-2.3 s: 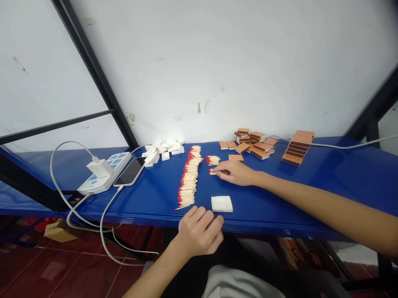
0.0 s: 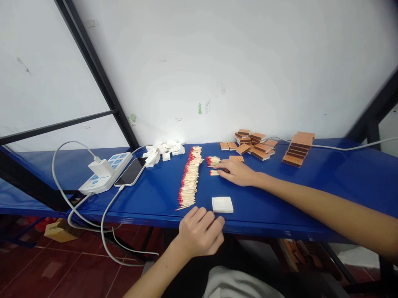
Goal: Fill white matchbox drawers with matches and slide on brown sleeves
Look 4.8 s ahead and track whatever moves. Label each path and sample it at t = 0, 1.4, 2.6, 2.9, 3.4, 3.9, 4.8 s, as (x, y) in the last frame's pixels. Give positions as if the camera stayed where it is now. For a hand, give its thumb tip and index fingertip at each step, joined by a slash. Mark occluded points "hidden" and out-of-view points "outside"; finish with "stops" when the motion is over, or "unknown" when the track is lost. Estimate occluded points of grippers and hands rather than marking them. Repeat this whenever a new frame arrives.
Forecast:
right hand: (219, 172)/(211, 168) (220, 171)/(214, 170) (216, 173)/(217, 176) (217, 173)/(216, 175) (217, 173)/(217, 177) (218, 173)/(215, 176) (223, 177)/(223, 179)

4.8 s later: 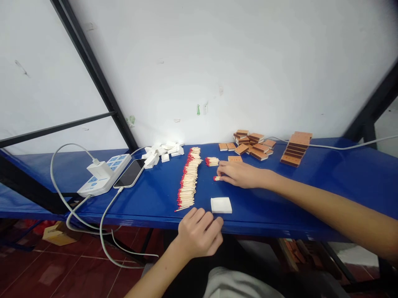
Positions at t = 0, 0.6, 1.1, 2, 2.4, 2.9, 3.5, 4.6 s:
small bunch of red-tipped matches: (218, 178) (224, 181) (228, 184) (226, 186) (221, 188) (220, 200) (220, 203) (222, 206)
left hand: (215, 225)/(219, 223) (215, 225)/(220, 223) (214, 224)/(220, 223) (214, 225)/(220, 223) (215, 221)/(221, 215) (215, 215)/(216, 196) (215, 212)/(216, 195) (215, 212)/(218, 208)
right hand: (221, 178)/(221, 179) (228, 184)/(230, 184) (232, 189)/(236, 186) (229, 190)/(232, 188) (221, 194)/(225, 193) (221, 208)/(223, 203) (219, 205)/(218, 207) (228, 204)/(226, 207)

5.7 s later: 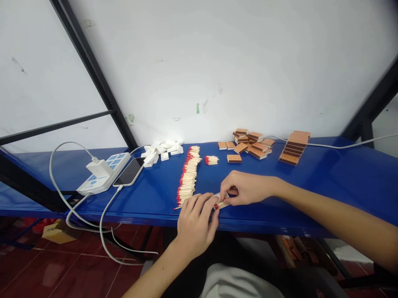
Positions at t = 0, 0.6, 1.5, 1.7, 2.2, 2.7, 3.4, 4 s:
small bunch of red-tipped matches: (221, 204) (222, 205) (225, 206) (224, 206) (223, 206) (225, 206) (226, 208) (226, 211)
right hand: (228, 202)/(223, 204) (227, 205)/(222, 210) (222, 181)/(227, 186) (222, 180)/(226, 185) (223, 175)/(220, 175) (223, 174)/(215, 167) (222, 173)/(215, 162) (218, 173)/(213, 163)

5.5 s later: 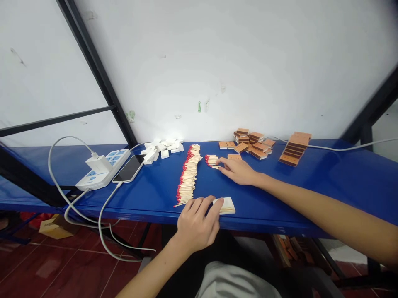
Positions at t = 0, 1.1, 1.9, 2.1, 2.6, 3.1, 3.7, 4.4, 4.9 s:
right hand: (220, 168)/(216, 165) (220, 168)/(212, 164) (220, 171)/(210, 168) (220, 172)/(208, 169) (219, 172)/(209, 169) (225, 172)/(213, 171) (219, 174)/(211, 168) (220, 171)/(215, 169) (221, 170)/(213, 165)

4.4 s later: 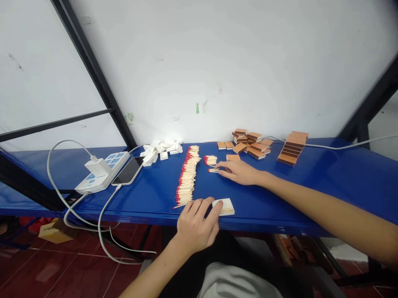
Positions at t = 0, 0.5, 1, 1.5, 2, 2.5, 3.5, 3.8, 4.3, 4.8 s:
right hand: (219, 171)/(214, 170) (220, 170)/(212, 166) (218, 169)/(211, 165) (219, 169)/(211, 164) (219, 171)/(212, 166) (219, 171)/(213, 167) (213, 171)/(210, 162) stops

